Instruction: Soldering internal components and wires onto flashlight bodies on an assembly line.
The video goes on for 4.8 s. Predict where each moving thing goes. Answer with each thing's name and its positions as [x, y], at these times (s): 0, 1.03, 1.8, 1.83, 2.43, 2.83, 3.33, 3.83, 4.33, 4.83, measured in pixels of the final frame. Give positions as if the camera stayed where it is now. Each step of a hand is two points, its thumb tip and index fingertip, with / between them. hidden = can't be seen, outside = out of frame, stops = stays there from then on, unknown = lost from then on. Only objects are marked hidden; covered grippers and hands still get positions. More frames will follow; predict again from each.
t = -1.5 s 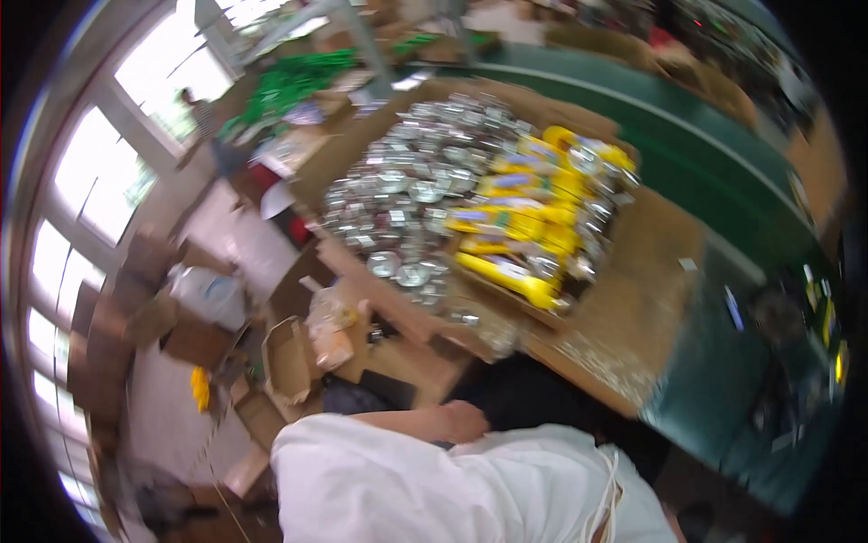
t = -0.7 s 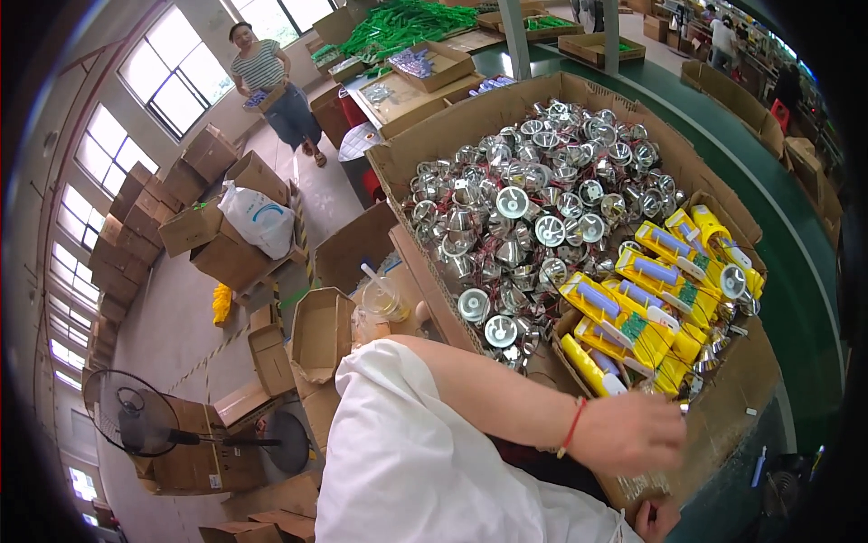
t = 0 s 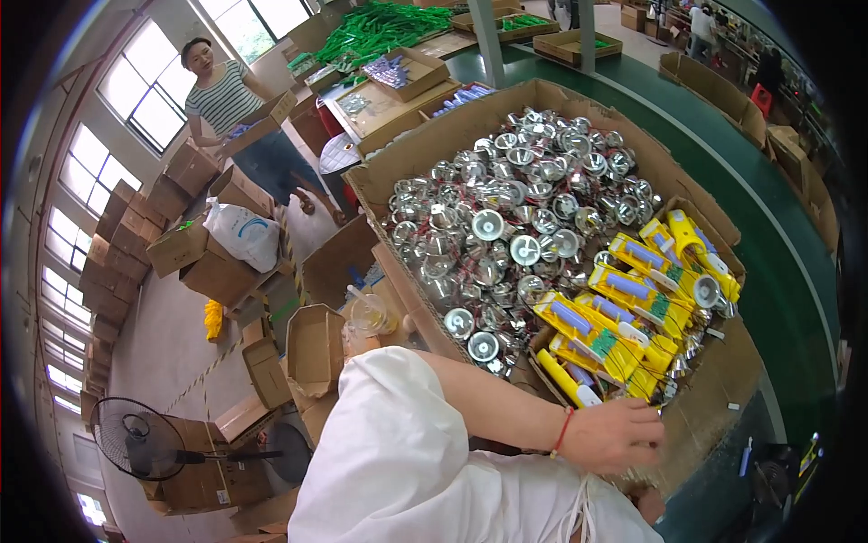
left hand: [630, 464]/[650, 455] [628, 387]/[652, 383] [632, 373]/[646, 371] [633, 372]/[648, 370] [636, 377]/[649, 374] stops
right hand: [627, 498]/[632, 497] [611, 491]/[615, 489] [615, 489]/[612, 494] [615, 487]/[613, 492] [617, 486]/[621, 488] [620, 484]/[619, 489] [622, 486]/[625, 486] stops

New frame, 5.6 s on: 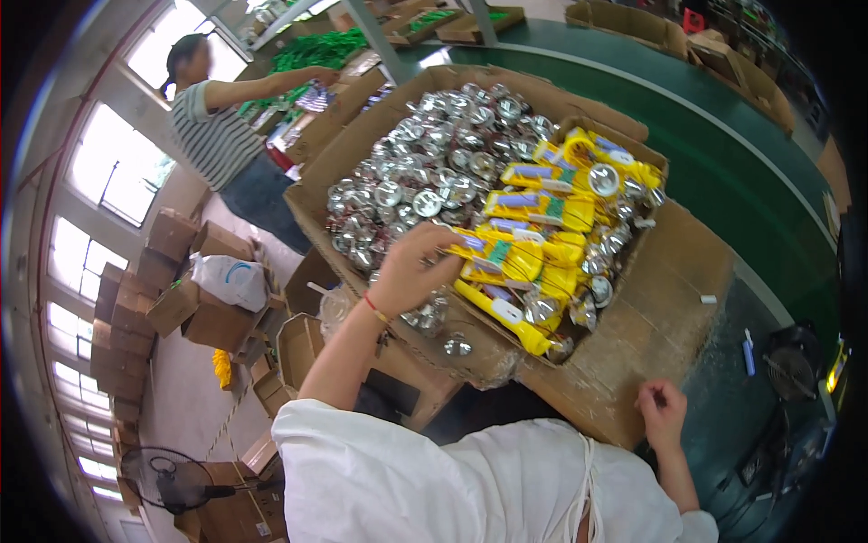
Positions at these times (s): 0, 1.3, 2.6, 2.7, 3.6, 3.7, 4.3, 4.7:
yellow flashlight body with battery and reflector: hidden hidden [699, 351] [698, 351] [708, 361] [704, 359] [693, 364] [692, 368]
yellow flashlight body with battery and reflector: [532, 236] [539, 241] [686, 381] [686, 383] [671, 402] stops
yellow flashlight body with battery and reflector: [492, 252] [499, 258] [632, 405] [633, 410] [641, 416] stops
left hand: [457, 259]/[462, 239] [489, 270]/[508, 238] [627, 422]/[649, 406] [631, 423]/[652, 403] [690, 348]/[702, 342] [693, 354]/[703, 349] [678, 356]/[694, 354] [680, 356]/[692, 356]
right hand: [642, 389]/[642, 389] [565, 262]/[570, 246] [689, 412]/[699, 409] [688, 415]/[698, 413] [703, 404]/[720, 390] [701, 388]/[720, 371] [694, 388]/[707, 365] [693, 389]/[705, 367]

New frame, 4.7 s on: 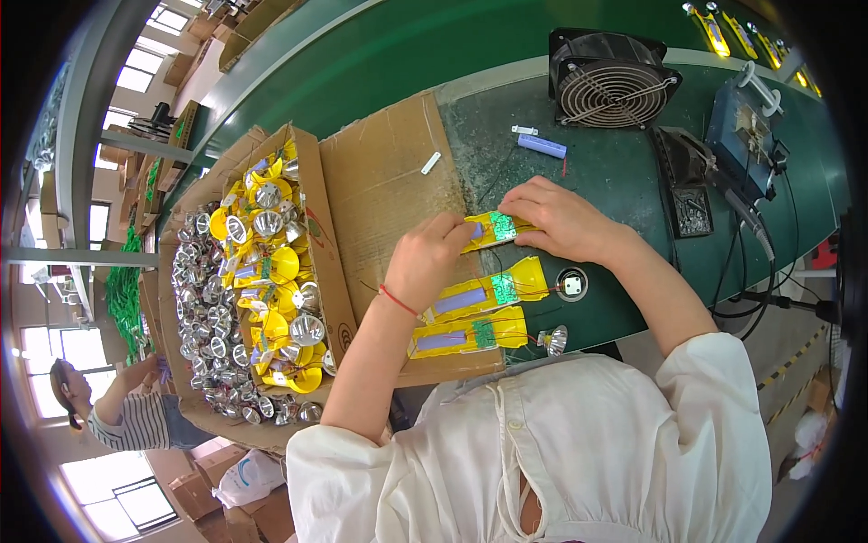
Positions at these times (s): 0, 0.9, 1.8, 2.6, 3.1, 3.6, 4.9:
soldering iron with solder feed tube: [740, 206] [740, 206] [657, 276] [649, 278] [645, 278] [720, 295] [649, 262]
left hand: [462, 238]/[473, 224] [488, 241]/[491, 230] [493, 234]/[489, 230] [493, 234]/[490, 233] [495, 232]/[493, 229] [505, 219]/[503, 221] [516, 322]/[500, 267]
right hand: [522, 239]/[509, 209] [718, 209]/[718, 197] [644, 270]/[654, 256] unknown

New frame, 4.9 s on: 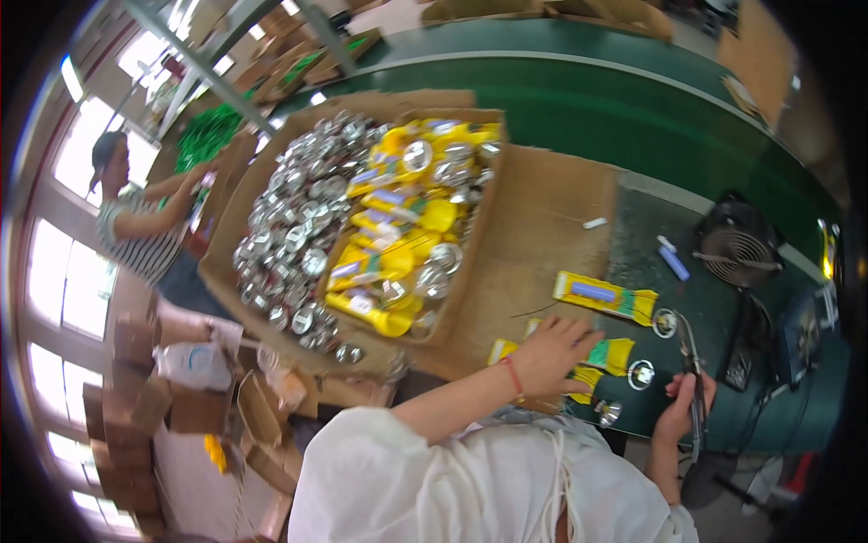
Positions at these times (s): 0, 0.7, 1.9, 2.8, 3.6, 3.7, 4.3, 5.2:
yellow flashlight body with battery and reflector: [605, 297] [605, 297] [617, 299] [633, 289] [614, 132] [621, 135] [663, 165] [663, 165]
yellow flashlight body with battery and reflector: [586, 349] [586, 349] [586, 349] [586, 349] [586, 349] [586, 349] [582, 350] [589, 315]
soldering iron with solder feed tube: [696, 391] [693, 398] [678, 378] [709, 376] [707, 373] [708, 375] [675, 400] [651, 393]
left hand: [585, 382]/[602, 333] [557, 284]/[559, 273] [606, 312]/[607, 308] [602, 312]/[614, 296] [598, 152]/[587, 123] [605, 153]/[593, 124] [574, 354]/[574, 331] [582, 324]/[588, 318]
right hand: [692, 375]/[696, 367] [691, 391]/[697, 383] [669, 357]/[671, 358] [711, 355]/[707, 354] [709, 354]/[707, 353] [710, 354]/[708, 353] [675, 387]/[679, 381] [646, 379]/[651, 375]

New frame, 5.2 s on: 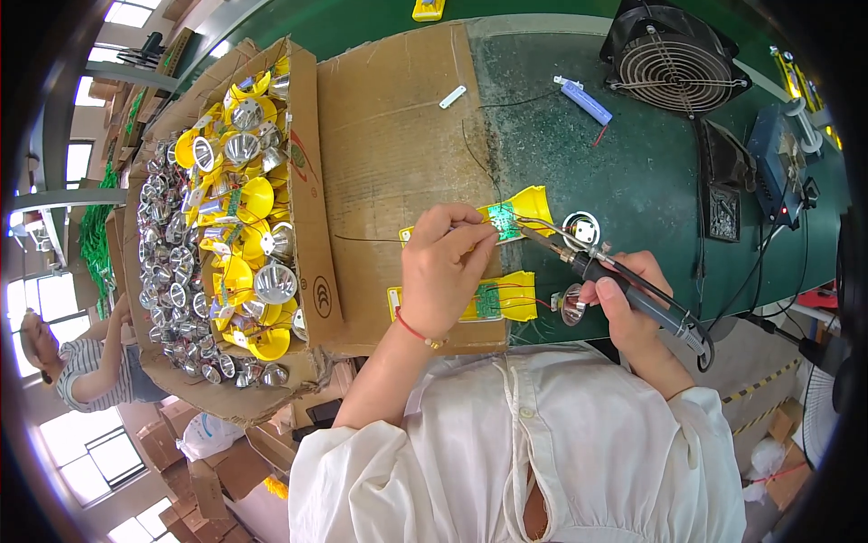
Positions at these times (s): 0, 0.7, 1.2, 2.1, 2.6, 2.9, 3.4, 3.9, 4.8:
yellow flashlight body with battery and reflector: [486, 223] [487, 222] [489, 223] [487, 223] [491, 219] [490, 220] [485, 215] [480, 204] [480, 211]
soldering iron with solder feed tube: [617, 285] [609, 282] [656, 277] [722, 288] [683, 288] [682, 289] [670, 281] [667, 272] [668, 241]
left hand: [486, 234]/[489, 223] [490, 237]/[488, 234] [488, 231]/[488, 231] [488, 166]/[467, 174] [474, 173]/[464, 172] [437, 154]/[432, 120] [481, 164]/[464, 158] [450, 175]/[452, 174] [508, 186]/[511, 177]
right hand: [601, 277]/[607, 265] [588, 271]/[596, 266] [645, 264]/[646, 252] [715, 279]/[726, 267] [667, 274]/[680, 257] [668, 278]/[680, 263] [656, 278]/[669, 258] [652, 264]/[660, 246] [659, 230]/[658, 214]

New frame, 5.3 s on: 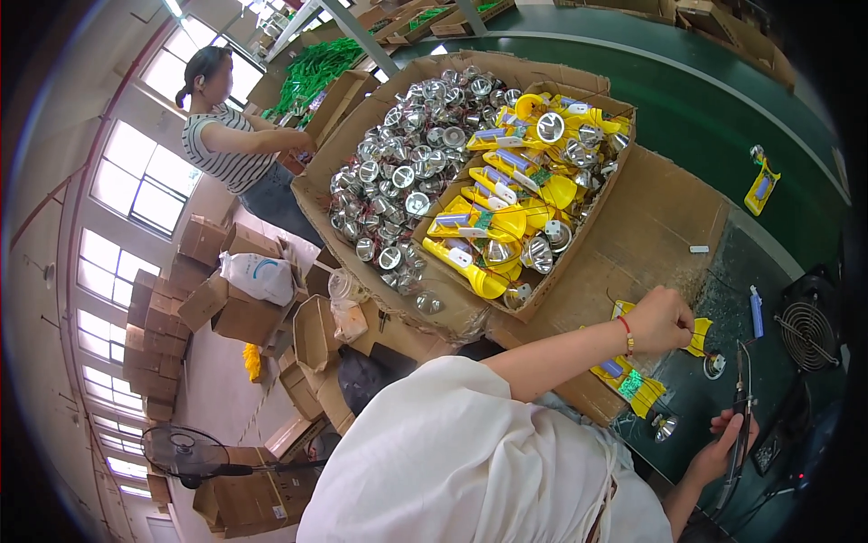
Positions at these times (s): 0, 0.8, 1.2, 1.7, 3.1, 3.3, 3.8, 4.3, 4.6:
yellow flashlight body with battery and reflector: [662, 327] [667, 327] [667, 330] [662, 335] [663, 335] [662, 336] [661, 336] [660, 334] [697, 132]
soldering iron with solder feed tube: [739, 425] [731, 432] [727, 440] hidden [704, 428] [704, 426] [715, 432] [737, 435] [739, 435]
left hand: [685, 333]/[685, 329] [677, 330]/[681, 327] [670, 271]/[667, 273] [646, 351]/[670, 319] [652, 346]/[657, 341] [651, 347]/[656, 342] [651, 346]/[655, 341] [620, 327]/[647, 304] [691, 154]/[675, 113]

